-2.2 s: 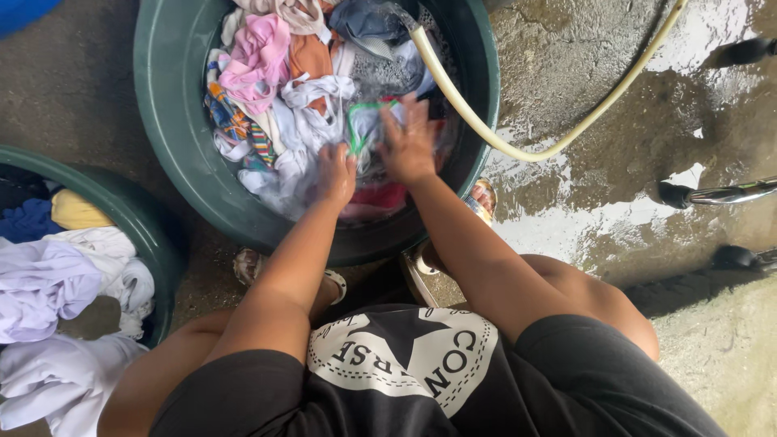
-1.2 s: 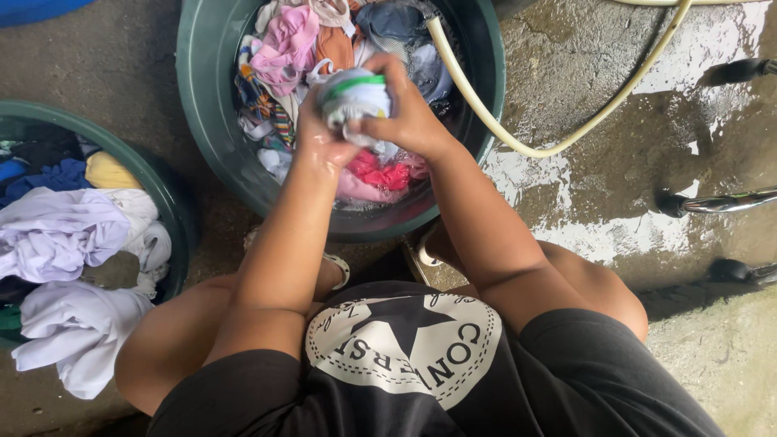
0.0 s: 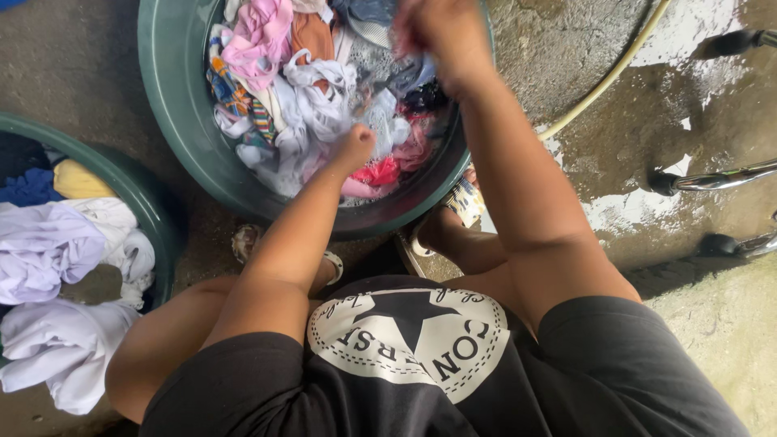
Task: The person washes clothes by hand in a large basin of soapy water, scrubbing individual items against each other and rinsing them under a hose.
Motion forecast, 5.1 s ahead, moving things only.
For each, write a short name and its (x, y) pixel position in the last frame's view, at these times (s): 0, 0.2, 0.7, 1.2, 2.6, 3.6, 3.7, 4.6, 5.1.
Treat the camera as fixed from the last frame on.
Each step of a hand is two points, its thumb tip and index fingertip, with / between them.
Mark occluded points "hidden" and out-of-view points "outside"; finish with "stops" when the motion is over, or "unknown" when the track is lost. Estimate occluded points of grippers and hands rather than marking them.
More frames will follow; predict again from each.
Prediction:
bright pink-red cloth: (378, 171) (365, 161) (350, 124) (386, 97) hidden hidden hidden hidden hidden
dusty pink garment: (362, 188) (362, 188) (362, 188) (362, 188) (362, 188) (300, 161) (294, 158) (349, 150) (397, 81)
white strappy garment: (316, 100) (316, 100) (316, 100) (316, 100) (316, 100) (316, 100) (316, 100) (316, 100) (342, 103)
left hand: (371, 140)/(367, 138) (359, 174)/(347, 166) (353, 85)/(367, 101) (373, 58)/(392, 55) (395, 149)/(394, 122) (294, 142)/(300, 136) (295, 128)/(300, 127) (317, 104)/(322, 95) (365, 178)/(358, 153)

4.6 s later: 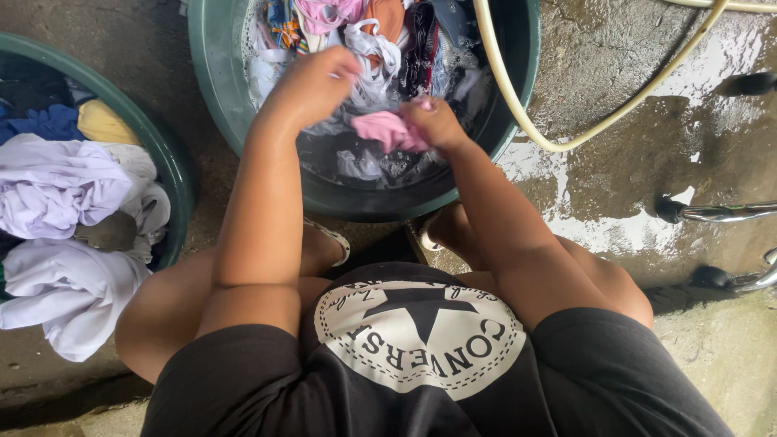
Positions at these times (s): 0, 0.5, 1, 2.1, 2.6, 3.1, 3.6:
light pink garment: (328, 12) (328, 12) (328, 12) (351, 94) (392, 126) (390, 105) (386, 48)
dusty pink garment: (391, 130) (451, 64) stops
white strappy garment: (374, 61) (365, 85) (388, 124) (363, 149) stops
light green cloth: hidden hidden (356, 68) (356, 68) (356, 68) (357, 94) (345, 18)
left hand: (347, 82)/(352, 74) (375, 167)/(369, 140) (355, 120)/(350, 124) (339, 112)/(322, 104) (368, 152)/(355, 155) (372, 153)/(368, 148) (364, 51)/(350, 33)
right hand: (409, 99)/(403, 108) (399, 114)/(401, 78) (400, 154)/(400, 138) (410, 141)/(421, 136) (436, 120)/(442, 110) (391, 135)/(394, 128) (427, 54)/(406, 49)

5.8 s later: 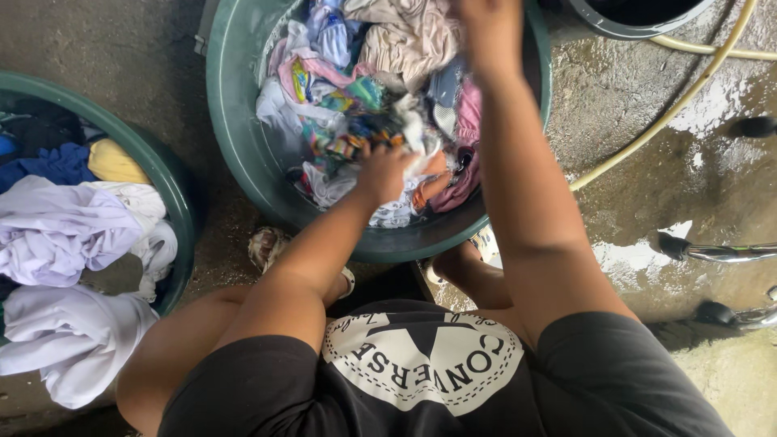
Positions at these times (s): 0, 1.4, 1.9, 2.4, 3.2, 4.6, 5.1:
large beige garment: (407, 39) (368, 136) (369, 140) (390, 157) stops
small pale beige cloth: hidden hidden hidden (404, 95) (430, 101) (441, 61) (466, 71)
blue-gray garment with striped band: (446, 92) (446, 92) (444, 138) hidden hidden hidden hidden
orange and navy patterned garment: (364, 140) (285, 151) stops
small lilac printed garment: hidden hidden hidden hidden hidden (399, 94) (442, 50)
left hand: (398, 172)/(414, 155) (356, 173)/(360, 151) (342, 129)/(334, 111) (345, 65)/(325, 33) (374, 123)/(365, 110) (377, 115)/(380, 102) (450, 77)/(421, 58)
right hand: (426, 11)/outside (422, 143)/(426, 112) (436, 150)/(433, 141) (433, 63)/(396, 51) (415, 139)/(422, 105) (476, 57)/(476, 51) (444, 67)/(427, 49)

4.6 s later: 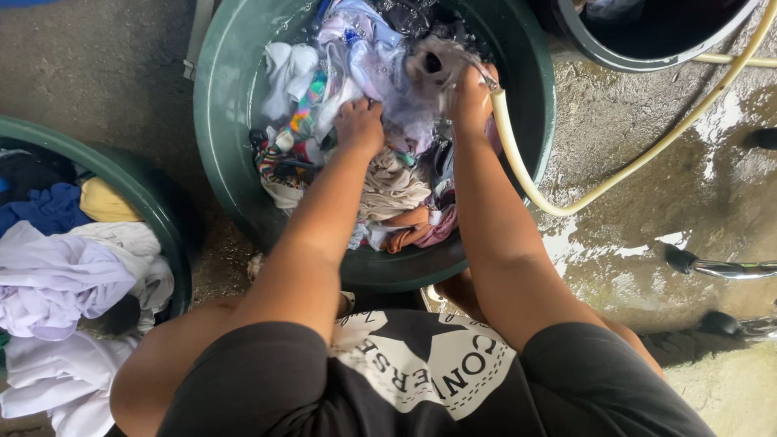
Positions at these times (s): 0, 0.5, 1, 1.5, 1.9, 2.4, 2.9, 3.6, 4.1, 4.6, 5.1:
small pale beige cloth: (437, 70) (461, 87) (461, 87) (458, 67) (404, 81) (445, 38) (434, 40) (445, 24) (505, 22) (558, 38) (603, 53)
blue-gray garment with striped band: hidden hidden (468, 151) (468, 151) (468, 151) (468, 151) (468, 151) (468, 151) (468, 151) (468, 151) (380, 113)
small lilac printed garment: (395, 107) (435, 75) (381, 88) (499, 50) (614, 13) (614, 13) hidden hidden hidden hidden hidden
left hand: (374, 123)/(377, 109) (445, 93)/(416, 74) (330, 52)/(354, 51) (459, 108)/(493, 99) (382, 106)/(369, 89) (434, 18)/outside (411, 31)/(390, 36) outside/(425, 19) (405, 10)/(422, 32) (439, 174)/(445, 155) (356, 134)/(346, 127)
right hand: (474, 63)/(474, 56) (440, 78)/(423, 59) (374, 57)/(378, 67) outside (428, 75)/(426, 67) (474, 51)/(431, 30) (440, 51)/(440, 44) (435, 20)/(431, 30) outside/(493, 9) unknown

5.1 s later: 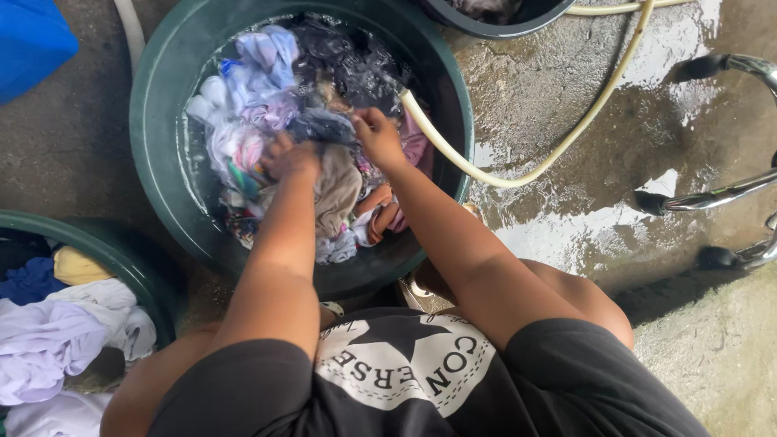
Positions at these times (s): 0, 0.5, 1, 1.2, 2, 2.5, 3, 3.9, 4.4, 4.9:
large beige garment: (336, 188) (336, 188) (336, 188) (336, 188) (259, 248) (244, 224) stops
blue-gray garment with striped band: (323, 126) (357, 134) (251, 114) (268, 95) (249, 92) (260, 89) (284, 76) (343, 136) (341, 67) (361, 84)
dark multicolored print garment: hidden hidden hidden hidden (330, 211) (320, 196) (322, 206) stops
left hand: (311, 152)/(302, 149) (343, 126)/(341, 127) (174, 81)/(171, 95) (253, 99)/(232, 85) (310, 216)/(302, 191) (289, 160)/(284, 152) (264, 94)/(267, 85) (343, 163)/(336, 156) (316, 60)/(306, 46) (330, 45)/(347, 65)
right hand: (354, 117)/(354, 117) (375, 105)/(348, 102) (360, 117)/(344, 118) (350, 152)/(339, 160) (284, 91)/(303, 105) (294, 66)/(294, 84) (307, 36)/(320, 59) (370, 153)/(360, 144) (373, 70)/(353, 55) (369, 61)/(367, 73)

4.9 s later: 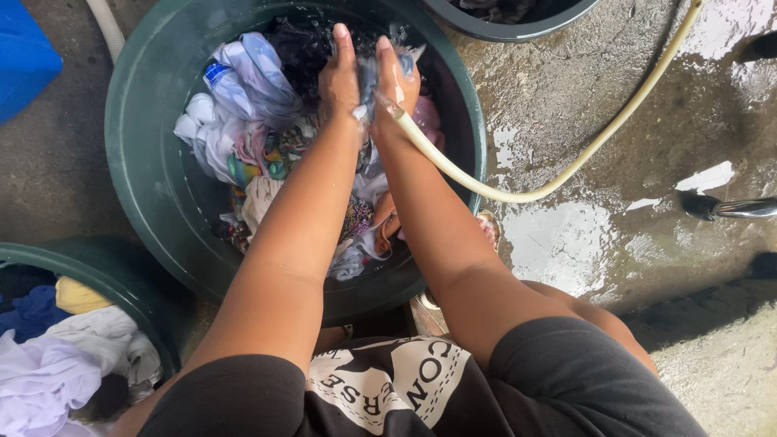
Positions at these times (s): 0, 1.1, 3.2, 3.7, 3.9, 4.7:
tan garment: hidden hidden (314, 126) (234, 142) (238, 166) (280, 180)
left hand: (341, 33)/(361, 53) (316, 17)/(346, 16) (302, 159)/(290, 152) (216, 129)/(205, 129) (226, 171)/(206, 166) (295, 189)/(281, 176)
right hand: (383, 49)/(381, 61) (399, 52)/(379, 33) (372, 35)/(368, 35) (365, 141)/(354, 114) (367, 174)/(366, 161) (386, 164)/(380, 146)

